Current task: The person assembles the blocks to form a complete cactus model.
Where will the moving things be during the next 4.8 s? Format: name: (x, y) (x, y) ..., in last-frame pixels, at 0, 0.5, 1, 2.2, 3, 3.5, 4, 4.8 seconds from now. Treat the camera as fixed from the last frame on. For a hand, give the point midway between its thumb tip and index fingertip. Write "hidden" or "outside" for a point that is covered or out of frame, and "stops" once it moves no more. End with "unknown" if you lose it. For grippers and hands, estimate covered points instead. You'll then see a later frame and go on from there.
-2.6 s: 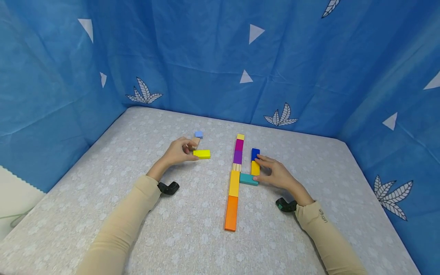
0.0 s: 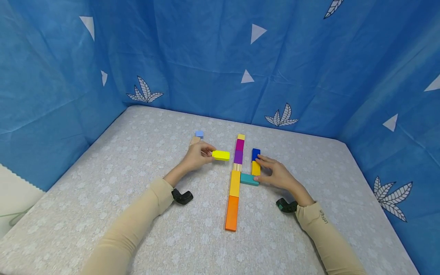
left hand: (214, 155) (218, 160) (218, 161) (220, 160) (196, 138) (194, 141) stops

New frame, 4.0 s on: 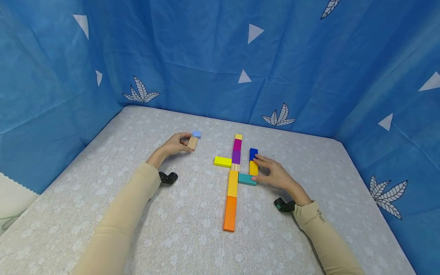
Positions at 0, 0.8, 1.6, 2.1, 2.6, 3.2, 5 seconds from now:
plain wooden rectangular block: (192, 143) (193, 144) (209, 141) (218, 146) (218, 148) stops
left hand: (191, 143) (190, 143) (207, 141) (216, 146) (216, 148) stops

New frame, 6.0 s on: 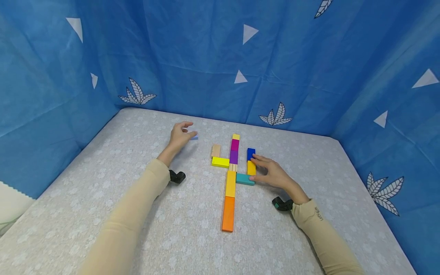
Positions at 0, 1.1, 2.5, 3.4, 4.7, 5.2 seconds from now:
small light blue block: (194, 137) (194, 135) (215, 137) (217, 141) stops
left hand: (193, 128) (191, 134) (212, 135) (215, 139) stops

